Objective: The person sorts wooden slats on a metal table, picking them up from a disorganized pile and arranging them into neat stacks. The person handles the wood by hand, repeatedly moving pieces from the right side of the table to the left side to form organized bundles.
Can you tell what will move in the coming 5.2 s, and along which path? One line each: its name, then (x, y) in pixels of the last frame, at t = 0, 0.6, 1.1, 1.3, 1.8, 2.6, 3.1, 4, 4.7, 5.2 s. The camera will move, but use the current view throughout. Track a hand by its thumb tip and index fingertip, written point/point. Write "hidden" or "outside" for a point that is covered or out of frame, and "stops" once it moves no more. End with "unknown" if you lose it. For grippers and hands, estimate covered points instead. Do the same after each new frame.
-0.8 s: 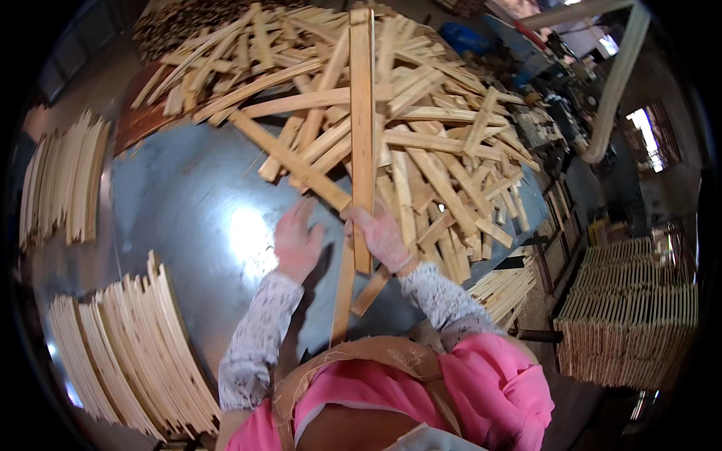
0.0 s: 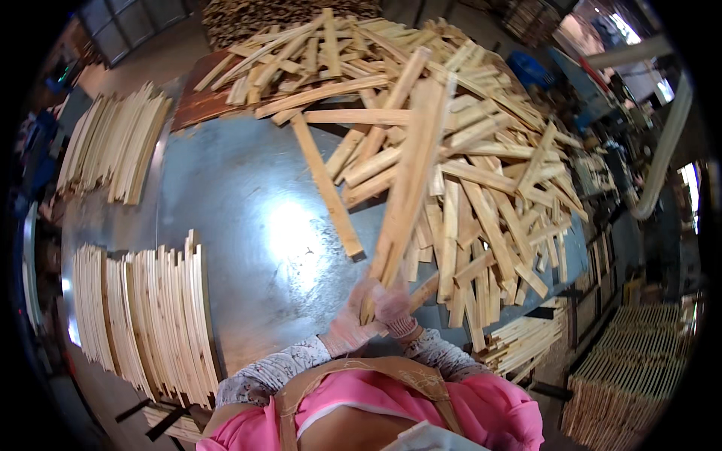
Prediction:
flat wooden slat: (326, 184) (326, 184) (288, 218) (257, 262) (230, 276) (207, 314) (223, 320) stops
long wooden slat: (322, 94) (307, 96) (291, 141) (279, 199) (262, 206) (309, 255) hidden hidden hidden hidden
brownish wooden slat: hidden hidden hidden (319, 278) (319, 278) (286, 287) (324, 230) (354, 181) stops
wide wooden slat: hidden hidden hidden hidden hidden hidden (385, 260) (391, 257) (264, 293) (267, 320)
pair of narrow wooden slats: hidden hidden hidden hidden hidden hidden hidden (454, 176) (343, 141) (254, 306)
bunch of long wooden slats: (411, 180) (374, 118) (374, 118) (374, 118) hidden hidden hidden hidden hidden hidden
left hand: (387, 317)/(368, 275) (316, 156)/(286, 154) (319, 257)/(302, 234) (284, 297)/(274, 275) (259, 310)/(244, 297) (230, 363)/(207, 354) (221, 361)/(208, 354) (380, 309)/(363, 272) (277, 339)/(262, 332) (284, 331)/(278, 321)
right hand: (371, 279)/(382, 252) (346, 96)/(349, 81) (319, 148)/(326, 139) (308, 211)/(315, 209) (267, 200)/(260, 220) (276, 308)/(283, 288) (310, 261)/(316, 249) (434, 213)/(452, 187) (394, 149)/(392, 129) (279, 315)/(281, 310)

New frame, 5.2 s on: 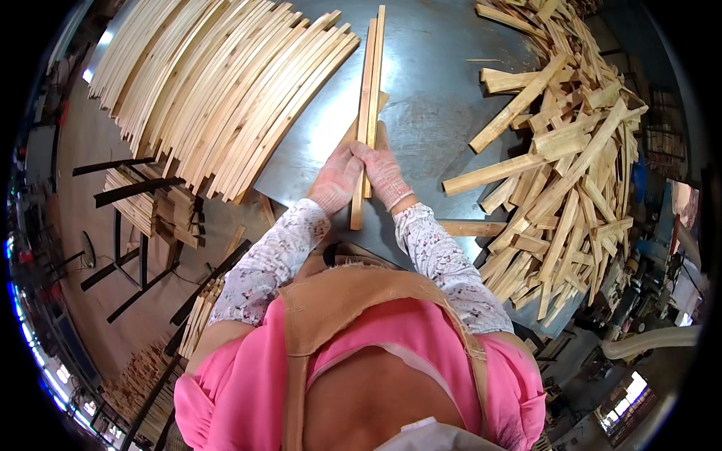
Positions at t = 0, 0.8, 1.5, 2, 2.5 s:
wide wooden slat: (352, 138) (333, 131) (296, 89) (268, 58) (227, 47)
pair of narrow wooden slats: (369, 113) (362, 137) (299, 109) (292, 111) (292, 111)
left hand: (359, 161)/(355, 147) (317, 191)/(316, 170) (291, 163)/(276, 135) (252, 117)/(256, 110) (208, 100)/(199, 94)
right hand: (368, 142)/(370, 140) (349, 171)/(351, 174) (364, 37)/(377, 25) (309, 133)/(337, 115) (383, 165)/(393, 156)

